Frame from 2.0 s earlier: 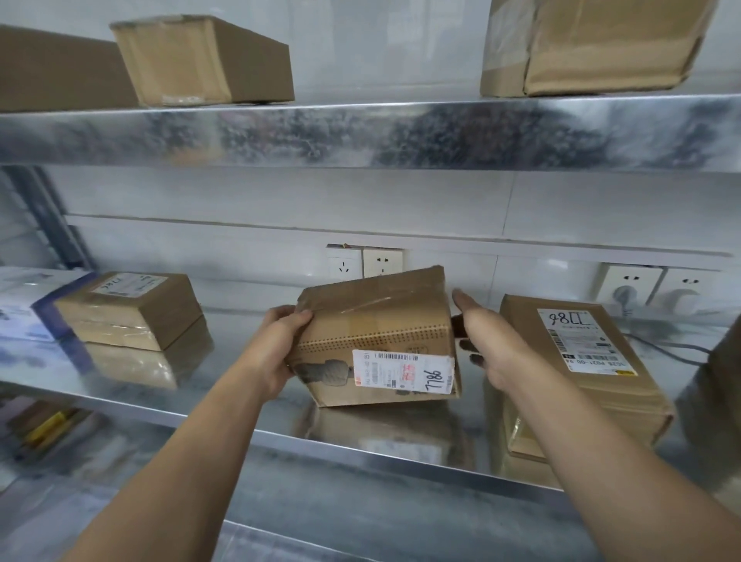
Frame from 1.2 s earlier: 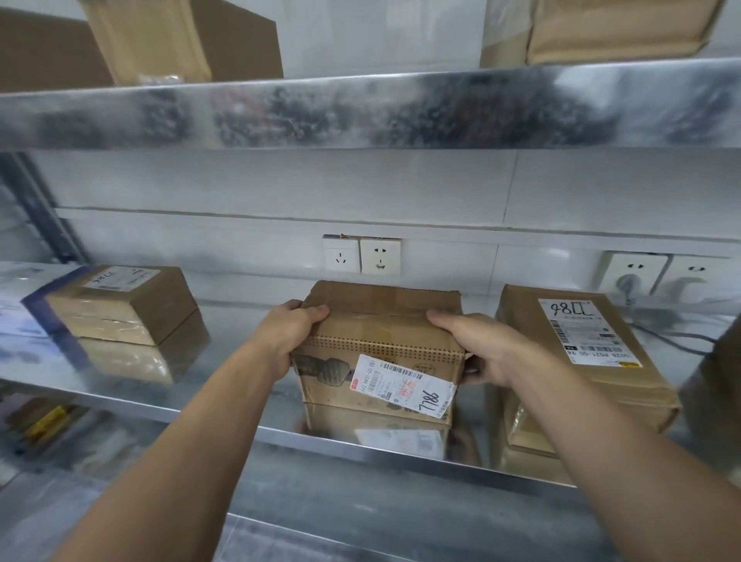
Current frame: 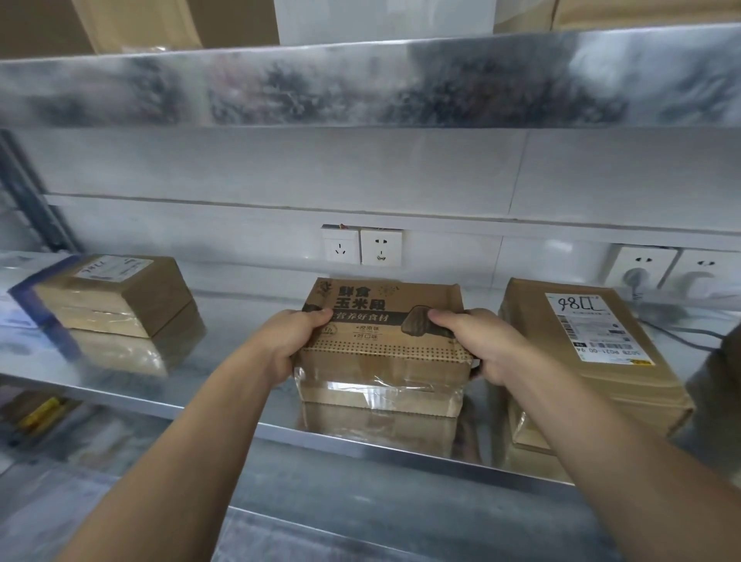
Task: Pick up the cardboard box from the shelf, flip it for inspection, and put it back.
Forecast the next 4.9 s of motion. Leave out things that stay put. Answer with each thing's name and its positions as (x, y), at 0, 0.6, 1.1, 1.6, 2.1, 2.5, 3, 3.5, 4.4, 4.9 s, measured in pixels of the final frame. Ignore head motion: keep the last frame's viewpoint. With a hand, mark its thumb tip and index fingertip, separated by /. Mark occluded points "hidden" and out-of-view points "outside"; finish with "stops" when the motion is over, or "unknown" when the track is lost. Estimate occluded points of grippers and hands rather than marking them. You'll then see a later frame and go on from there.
printed cardboard box with red-marked label: (383, 345) (380, 328) (383, 342) (383, 346) (384, 332) (383, 336) (385, 333) (383, 343) (388, 325) (388, 325)
left hand: (332, 317)/(335, 326) (315, 319)/(318, 306) (323, 282)/(323, 305) (326, 315)/(315, 309) (319, 310)/(325, 298) (297, 284)/(313, 294) (316, 301)/(319, 304) (323, 319)/(320, 315) (333, 283)/(307, 279) (558, 292)/(552, 284)
right hand: (419, 308)/(431, 324) (465, 260)/(450, 286) (436, 278)/(448, 302) (434, 313)/(447, 314) (442, 291)/(447, 286) (463, 273)/(452, 289) (445, 305)/(444, 287) (435, 324)/(438, 307) (590, 275)/(575, 279) (640, 322)/(617, 334)

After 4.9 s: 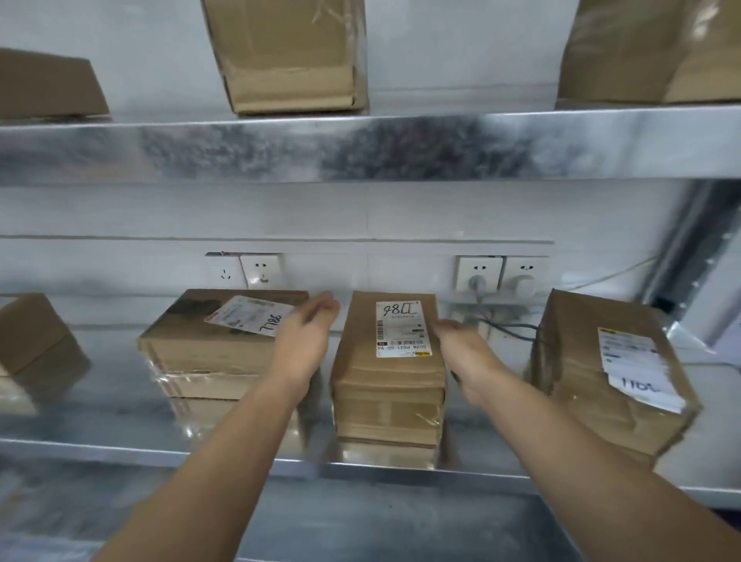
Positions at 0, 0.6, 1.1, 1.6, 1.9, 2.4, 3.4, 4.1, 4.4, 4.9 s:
plain oblong cardboard box with white 7786 label: (389, 365) (391, 363) (391, 366) (392, 365) (391, 365) (392, 350) (392, 354) (393, 354) (394, 354) (395, 330)
left hand: (340, 301)/(342, 294) (351, 335)/(368, 348) (351, 330)/(365, 346) (349, 331)/(363, 348) (350, 331)/(363, 350) (344, 328)/(360, 333) (339, 309)/(371, 316) (339, 313)/(371, 320) (338, 316)/(363, 329) (335, 306)/(354, 316)
right hand: (429, 321)/(416, 333) (430, 332)/(416, 336) (435, 327)/(419, 348) (434, 326)/(420, 348) (433, 327)/(419, 348) (435, 322)/(417, 338) (442, 308)/(423, 320) (445, 311)/(423, 326) (438, 309)/(420, 321) (456, 286)/(436, 306)

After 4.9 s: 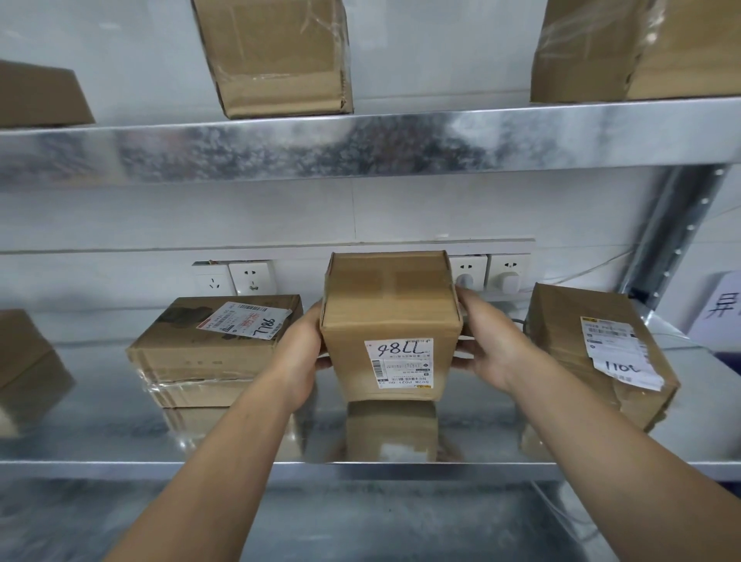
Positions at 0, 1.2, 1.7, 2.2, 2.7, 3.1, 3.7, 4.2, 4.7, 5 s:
plain oblong cardboard box with white 7786 label: (391, 326) (396, 333) (397, 340) (396, 345) (392, 346) (396, 338) (401, 324) (399, 326) (400, 343) (400, 343)
left hand: (331, 305)/(350, 315) (334, 299)/(368, 313) (340, 316)/(364, 318) (338, 321)/(363, 323) (333, 325)/(357, 330) (340, 303)/(352, 299) (337, 287)/(355, 279) (343, 289)/(381, 299) (342, 303)/(388, 318) (344, 304)/(387, 316)
right hand: (447, 281)/(428, 302) (440, 282)/(432, 287) (440, 307)/(435, 297) (438, 309)/(431, 301) (433, 308)/(430, 299) (442, 307)/(430, 300) (427, 310)/(407, 322) (439, 292)/(405, 317) (446, 297)/(404, 330) (447, 297)/(404, 329)

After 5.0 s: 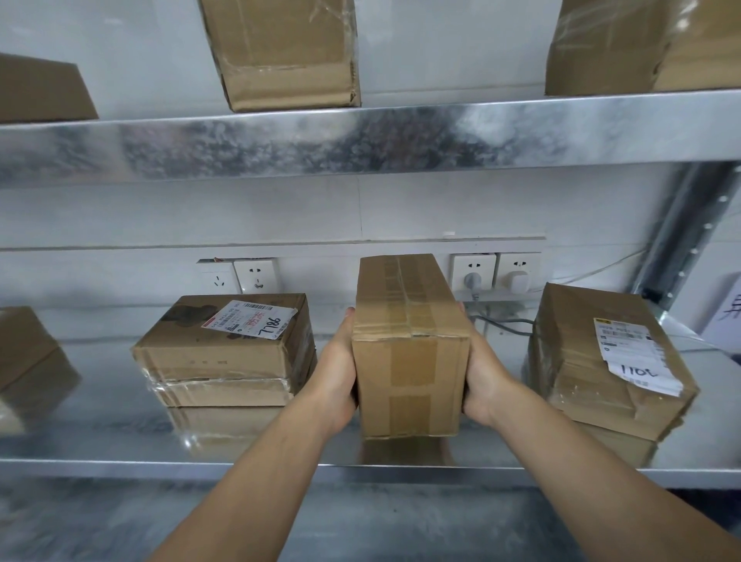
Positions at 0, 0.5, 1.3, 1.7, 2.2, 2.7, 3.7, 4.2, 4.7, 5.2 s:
plain oblong cardboard box with white 7786 label: (409, 344) (405, 348) (400, 347) (405, 333) (403, 338) (397, 326) (412, 334) (398, 344) (412, 368) (411, 370)
left hand: (351, 304)/(396, 317) (354, 304)/(393, 328) (358, 289)/(377, 304) (354, 295)/(367, 290) (355, 306)/(378, 318) (332, 269)/(362, 280) (372, 300)/(364, 304) (361, 328)/(365, 322) (385, 337)/(373, 325) (385, 348)/(383, 357)
right hand: (457, 298)/(412, 329) (452, 309)/(418, 346) (444, 315)/(427, 297) (445, 293)/(424, 291) (440, 284)/(428, 283) (456, 267)/(441, 265) (456, 297)/(458, 273) (452, 321)/(437, 327) (434, 346)/(432, 353) (435, 351)/(433, 358)

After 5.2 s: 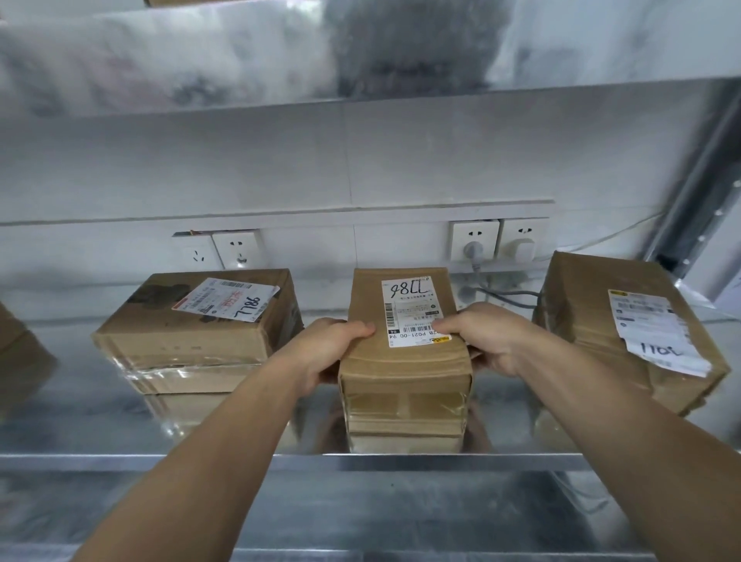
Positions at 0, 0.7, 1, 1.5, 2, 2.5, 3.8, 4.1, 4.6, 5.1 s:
plain oblong cardboard box with white 7786 label: (405, 350) (407, 333) (404, 314) (400, 330) (403, 332) (403, 334) (415, 358) (415, 358) (416, 359) (411, 313)
left hand: (376, 328)/(375, 337) (373, 318)/(375, 321) (365, 318)/(359, 294) (332, 249)/(353, 291) (364, 277)/(366, 301) (363, 281)/(364, 301) (390, 327)/(370, 324) (390, 333)/(376, 321) (391, 334)/(378, 320) (369, 307)/(361, 281)
right hand: (432, 329)/(430, 337) (446, 288)/(433, 312) (484, 251)/(452, 282) (446, 248)/(437, 287) (422, 274)/(427, 299) (419, 277)/(424, 296) (424, 323)/(442, 324) (425, 328)/(429, 332) (426, 331)/(426, 334) (477, 247)/(454, 271)

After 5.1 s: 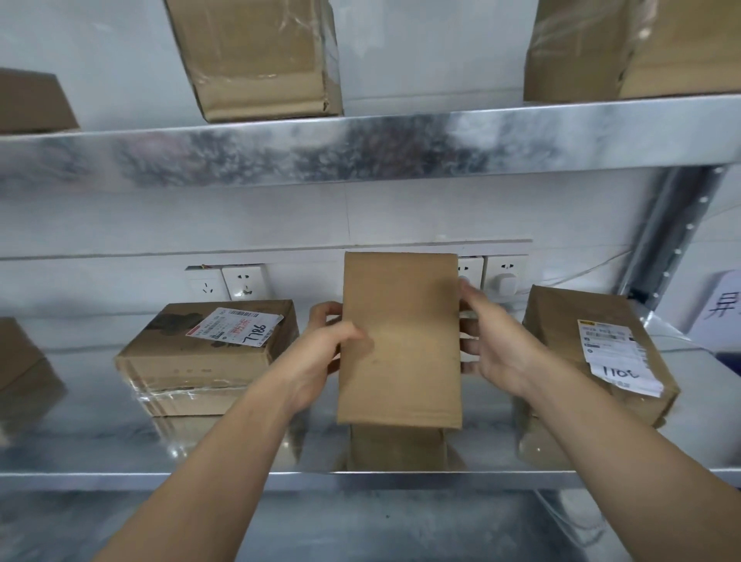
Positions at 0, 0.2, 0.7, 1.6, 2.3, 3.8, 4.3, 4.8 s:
plain oblong cardboard box with white 7786 label: (401, 340) (401, 360) (404, 357) (413, 352) (408, 353) (420, 341) (401, 344) (400, 352)
left hand: (363, 334)/(357, 311) (343, 292)/(357, 316) (370, 302)/(375, 318) (329, 301)/(349, 325) (340, 332)/(344, 336) (338, 323)/(345, 324) (339, 304)/(333, 286) (367, 292)/(360, 288)
right hand: (456, 283)/(438, 303) (473, 265)/(449, 295) (425, 298)/(426, 311) (443, 295)/(438, 305) (474, 333)/(466, 322) (491, 324)/(478, 334) (461, 355)/(444, 360) (427, 274)/(424, 307)

